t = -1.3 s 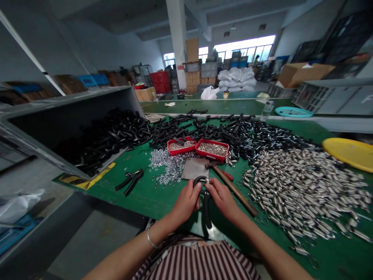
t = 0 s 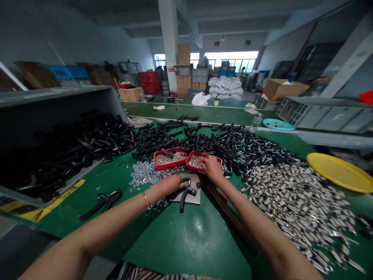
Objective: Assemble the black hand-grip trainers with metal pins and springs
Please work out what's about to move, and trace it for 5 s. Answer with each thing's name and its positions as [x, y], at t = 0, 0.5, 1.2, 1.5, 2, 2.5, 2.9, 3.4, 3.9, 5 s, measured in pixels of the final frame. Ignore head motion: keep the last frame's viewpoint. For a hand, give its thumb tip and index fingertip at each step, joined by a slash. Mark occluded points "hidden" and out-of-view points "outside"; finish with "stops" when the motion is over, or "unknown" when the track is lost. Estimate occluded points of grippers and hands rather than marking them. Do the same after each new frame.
wooden-handled hammer: [224, 208] [224, 208] [224, 208] hidden hidden hidden [221, 200] [223, 202] [227, 199] [231, 192]
left hand: [189, 183]/[183, 181] [199, 160]/[199, 162] [184, 175]/[185, 176] [184, 181]/[184, 183] [187, 185]/[185, 185] [187, 187]/[185, 187] [185, 194]/[186, 188] [186, 194]/[187, 187] [185, 194]/[187, 186] [185, 194]/[180, 175]
right hand: [200, 163]/[199, 165] [201, 161]/[201, 162] [206, 166]/[205, 166] [193, 174]/[192, 176] [192, 175]/[193, 178] [191, 176]/[193, 178] [207, 188]/[210, 186] [212, 193]/[216, 194] [216, 192]/[218, 193] [220, 187]/[222, 179]

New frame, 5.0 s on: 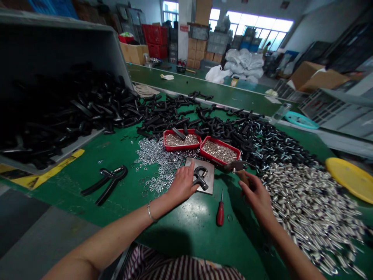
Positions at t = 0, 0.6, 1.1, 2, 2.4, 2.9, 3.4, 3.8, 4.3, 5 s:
wooden-handled hammer: [252, 189] [275, 204] stops
red-handled screwdriver: [221, 208] [226, 212] [230, 177] [209, 159] [202, 157] [212, 161] [209, 155] [221, 178] hidden hidden
left hand: [198, 183]/[195, 162] [191, 172]/[192, 165] [194, 174]/[195, 168] [196, 176]/[194, 168] [195, 178]/[194, 169] [195, 179]/[194, 169] [195, 178]/[194, 169] [194, 175]/[194, 164] [172, 138]/[174, 140] [191, 163]/[191, 164]
right hand: [242, 183]/[242, 174] [226, 207]/[214, 201] [226, 184]/[225, 180] [206, 161]/[207, 161] [204, 155]/[203, 159] [210, 162]/[211, 163] [211, 150]/[205, 156] [220, 178]/[224, 178] [192, 140]/[192, 142] [193, 137]/[191, 137]

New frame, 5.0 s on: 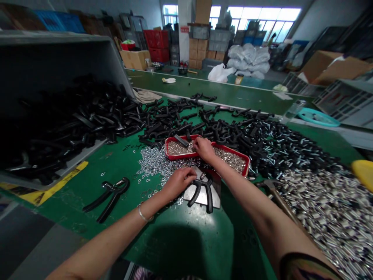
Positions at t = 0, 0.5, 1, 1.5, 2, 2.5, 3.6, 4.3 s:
wooden-handled hammer: [287, 210] [287, 210] [287, 210] [287, 210] [287, 210] [305, 216] [240, 221] [254, 227]
left hand: [195, 175]/[195, 176] [205, 182]/[201, 182] [203, 184]/[202, 183] [191, 172]/[194, 172] [175, 148]/[176, 150] [175, 145]/[179, 144] [201, 171]/[203, 171] [207, 171]/[205, 172]
right hand: [196, 144]/[195, 145] [219, 180]/[219, 183] [207, 184]/[206, 185] [204, 184]/[205, 185] [243, 190]/[243, 186] [286, 202]/[291, 203] [236, 192]/[230, 201] [235, 200]/[230, 207]

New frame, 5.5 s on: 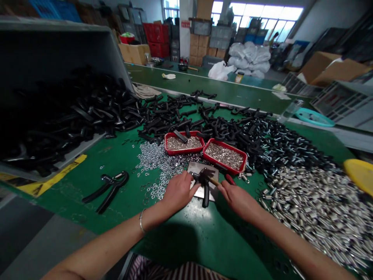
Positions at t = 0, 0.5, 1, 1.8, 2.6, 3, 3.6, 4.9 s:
black hand-grip trainer: [201, 183] [141, 177] [112, 184] stops
wooden-handled hammer: [234, 195] [266, 202] [294, 209] [304, 219] stops
silver coil spring: hidden hidden hidden [255, 187] [208, 188] [208, 185] [211, 186] [318, 229]
left hand: [198, 184]/[192, 181] [138, 180]/[137, 176] [129, 184]/[135, 174] [146, 177]/[147, 176] [161, 176]/[162, 174] [210, 184]/[207, 181] [207, 188]/[208, 185] [269, 213]/[286, 224]

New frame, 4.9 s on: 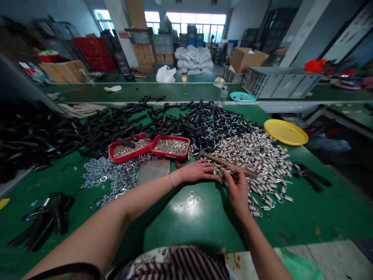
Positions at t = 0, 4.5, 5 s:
silver coil spring: [225, 172] [142, 193] [143, 174]
black plastic grip handle: hidden [39, 149] [137, 196]
left hand: [207, 177]/[218, 180] [53, 150]/[53, 148] [144, 198]/[142, 194]
right hand: [224, 174]/[226, 170] [137, 189]/[147, 186] [144, 168]/[148, 168]

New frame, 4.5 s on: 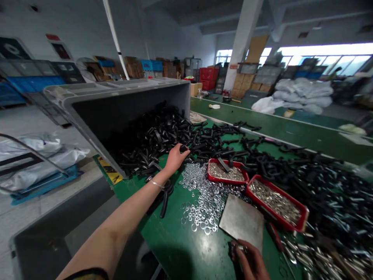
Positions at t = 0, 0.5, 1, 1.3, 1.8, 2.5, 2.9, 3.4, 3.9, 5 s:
silver coil spring: [240, 248] [248, 225] [254, 228] [259, 225] [258, 220] [235, 192] [243, 205] [245, 208] [245, 207] hidden
black plastic grip handle: [184, 149] [239, 251] [258, 244] [248, 240] [241, 220] [236, 213] [245, 218] [246, 222] [247, 222] hidden
adjusting screw with black knob: hidden hidden hidden hidden hidden hidden [279, 242] [254, 224] [253, 223] hidden
left hand: [190, 153]/[189, 151] [250, 266]/[244, 253] [262, 262]/[251, 250] [250, 256]/[255, 236] [244, 221]/[243, 210] [244, 200]/[242, 205] [253, 209]/[250, 215] stops
right hand: [241, 243]/[241, 238] [256, 223]/[254, 220] [266, 229]/[261, 224] [263, 225]/[260, 222] [262, 220]/[261, 220] [283, 273]/[280, 271] [282, 242]/[278, 240] [260, 226]/[254, 226] [254, 234]/[249, 217] [277, 240]/[275, 229]

